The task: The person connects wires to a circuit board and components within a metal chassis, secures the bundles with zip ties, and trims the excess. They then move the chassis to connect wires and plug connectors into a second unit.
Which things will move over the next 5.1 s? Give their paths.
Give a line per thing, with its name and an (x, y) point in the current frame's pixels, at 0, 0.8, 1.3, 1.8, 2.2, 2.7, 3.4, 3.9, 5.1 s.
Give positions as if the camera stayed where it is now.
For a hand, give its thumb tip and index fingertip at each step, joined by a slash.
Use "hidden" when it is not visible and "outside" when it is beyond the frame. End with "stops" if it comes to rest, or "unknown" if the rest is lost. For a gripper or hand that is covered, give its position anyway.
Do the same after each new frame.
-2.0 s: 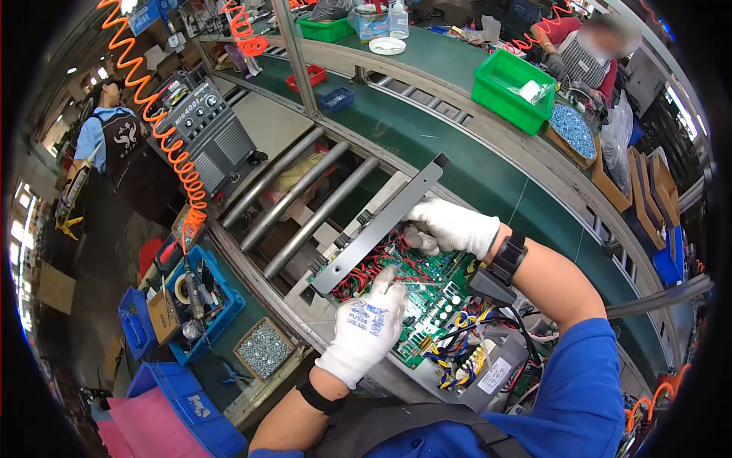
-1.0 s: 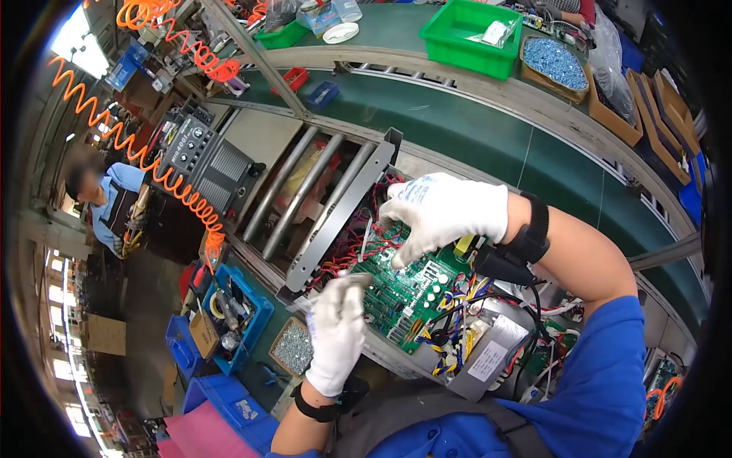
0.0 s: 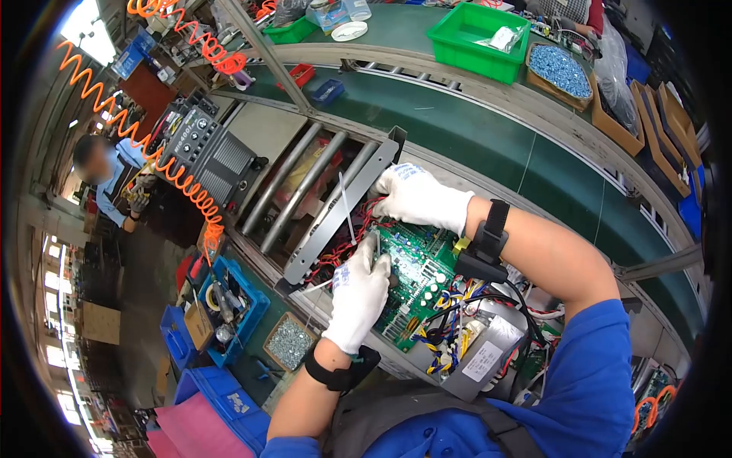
white zip tie: (377, 243) (374, 232) (385, 268) (388, 268) (384, 265) (371, 231) (381, 219) (383, 214) (356, 208)
left hand: (382, 255)/(379, 238) (382, 232)/(381, 251) (387, 240)/(388, 252) (381, 226)/(385, 243) (382, 226)/(385, 241) (380, 243)/(368, 234) (374, 226)/(378, 221) (383, 225)/(386, 232) (370, 215)/(369, 212)
right hand: (378, 215)/(377, 207) (382, 216)/(382, 212) (383, 214)/(384, 210) (375, 201)/(375, 203) (375, 211)/(371, 217) (379, 210)/(384, 209) (383, 210)/(388, 211) (384, 196)/(384, 200) (380, 208)/(376, 204)

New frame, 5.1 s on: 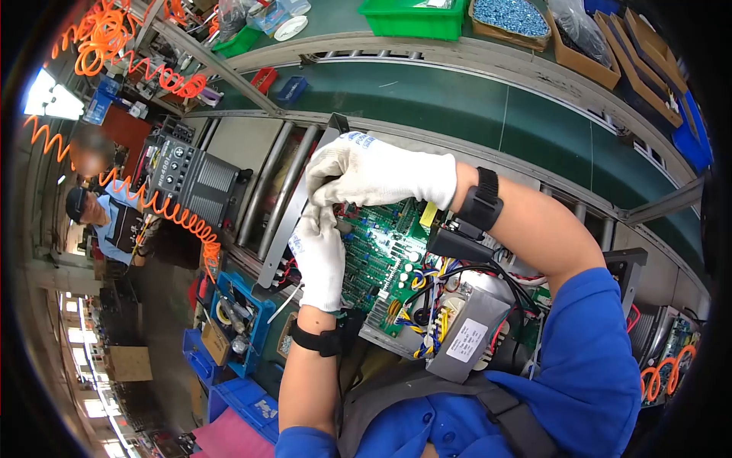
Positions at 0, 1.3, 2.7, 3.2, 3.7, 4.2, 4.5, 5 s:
white zip tie: (315, 204) hidden (325, 190) hidden hidden hidden hidden hidden
white zip tie: hidden hidden (284, 286) (331, 204) (332, 193) (317, 211) (338, 192) (332, 198)
red and black wire bundle: (341, 218) (341, 218) (341, 218) (346, 185) (347, 180) (343, 176) (339, 180) (346, 179)
left hand: (327, 207)/(329, 204) (252, 328)/(291, 309) (359, 250)/(359, 239) (344, 217)/(330, 195) (340, 200)/(332, 187) (347, 187)/(349, 196) (343, 206)/(348, 208) (339, 211)/(325, 192)
right hand: (324, 202)/(322, 197) (330, 377)/(343, 362) (343, 184)/(341, 177) (363, 172)/(358, 164) (364, 181)/(364, 176) (356, 186)/(351, 180) (352, 184)/(355, 180) (355, 192)/(353, 166)

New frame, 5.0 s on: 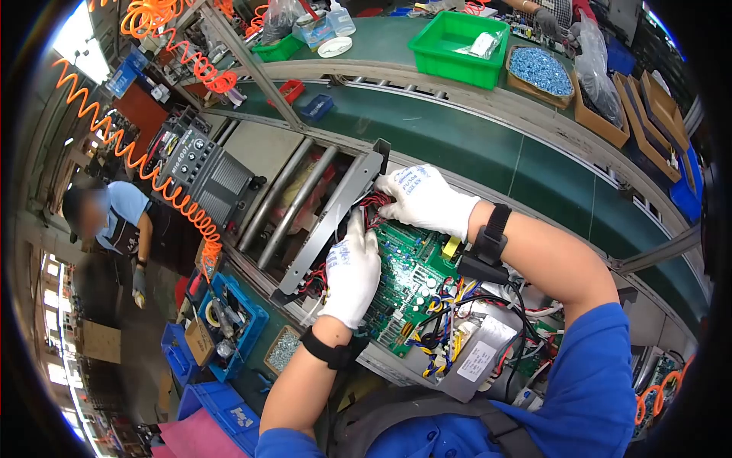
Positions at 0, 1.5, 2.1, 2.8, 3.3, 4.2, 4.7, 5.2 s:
white zip tie: (364, 218) (366, 208) (365, 208) (369, 207) (377, 214) (389, 199) (395, 194) (391, 202)
left hand: (370, 231)/(357, 211) (372, 214)/(371, 219) (373, 224)/(371, 224) (372, 216)/(368, 220) (389, 219)/(394, 227) (382, 208)/(380, 201) (398, 214)/(393, 220) (398, 216)/(391, 218)
right hand: (386, 215)/(387, 191) (380, 199)/(399, 187) (380, 204)/(376, 202) (384, 209)/(375, 196) (382, 201)/(374, 192) (398, 200)/(395, 194) (405, 187)/(399, 189) (402, 204)/(397, 204)

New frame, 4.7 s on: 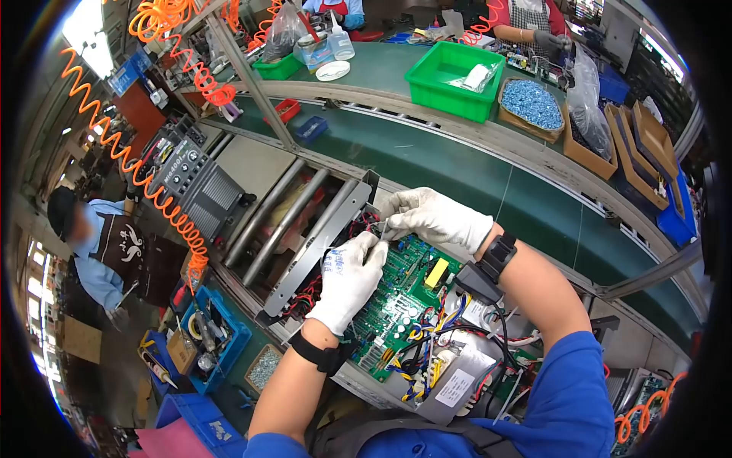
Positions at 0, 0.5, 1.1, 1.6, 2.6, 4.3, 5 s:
metal chassis with green circuit board and grey front panel: (421, 318) (421, 318) (421, 318) (421, 318) (425, 354) (368, 333) (368, 333)
left hand: (383, 245)/(378, 250) (383, 246)/(376, 247) (375, 237)/(365, 234) (288, 215)/(305, 180) (257, 317)/(274, 298) unknown
right hand: (391, 220)/(385, 221) (387, 236)/(382, 235) (395, 218)/(392, 222) (355, 209)/(344, 197) outside unknown

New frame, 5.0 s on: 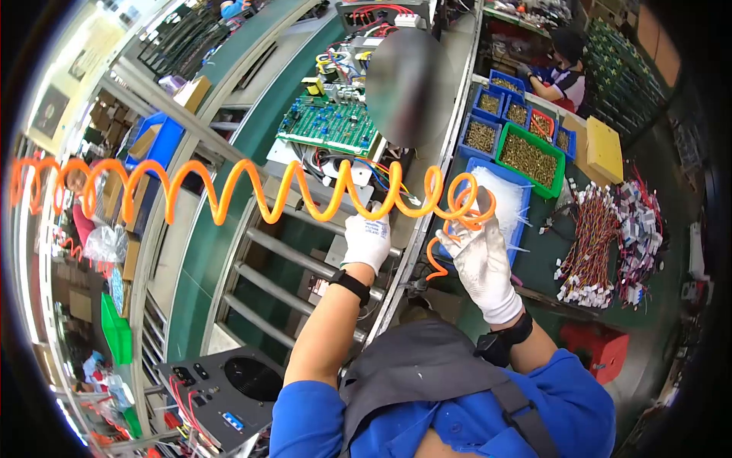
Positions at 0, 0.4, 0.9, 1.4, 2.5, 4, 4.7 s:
metal chassis with green circuit board and transformer: (349, 109) (329, 146) (280, 256) (255, 322) (283, 312) stops
orange coiled air hose: (274, 192) (238, 136) (339, 135) (344, 101) (403, 209) stops
left hand: (383, 217)/(378, 218) (362, 278)/(354, 264) (326, 373)/(318, 363) (271, 414)/(260, 405) (333, 369)/(337, 369) (322, 366)/(317, 367) (324, 365)/(320, 365)
right hand: (498, 224)/(478, 198) (535, 222)/(497, 200) (517, 227)/(476, 203) (426, 123)/(392, 133) (353, 355)/(360, 356) (382, 243)/(384, 232) (381, 228)/(374, 216)

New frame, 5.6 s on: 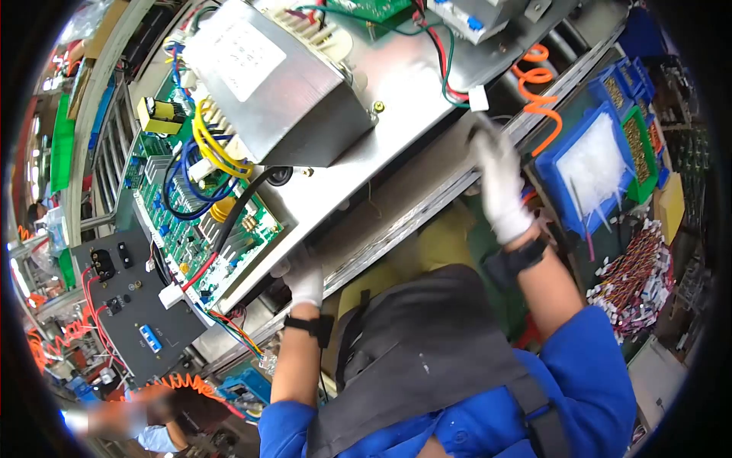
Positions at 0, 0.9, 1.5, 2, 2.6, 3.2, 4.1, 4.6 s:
thin yellow wire: (373, 200) (389, 211) (433, 157) hidden hidden hidden hidden hidden
multicolored wire harness with white connector: (240, 332) (240, 332) (240, 332) (240, 332) (240, 332) (240, 332) (230, 339) (213, 395)
left hand: (315, 248)/(304, 240) (398, 242)/(400, 244) (389, 238)/(394, 228) (389, 246)/(391, 231) (389, 249)/(390, 229) (390, 253)/(391, 233) (232, 369)/(234, 355) (211, 403)/(191, 395)
right hand: (470, 142)/(472, 129) (411, 244)/(404, 237) (412, 140)/(415, 129) (412, 142)/(417, 133) (412, 139)/(408, 124) (418, 147)/(413, 132) (242, 376)/(252, 364) (194, 421)/(223, 417)

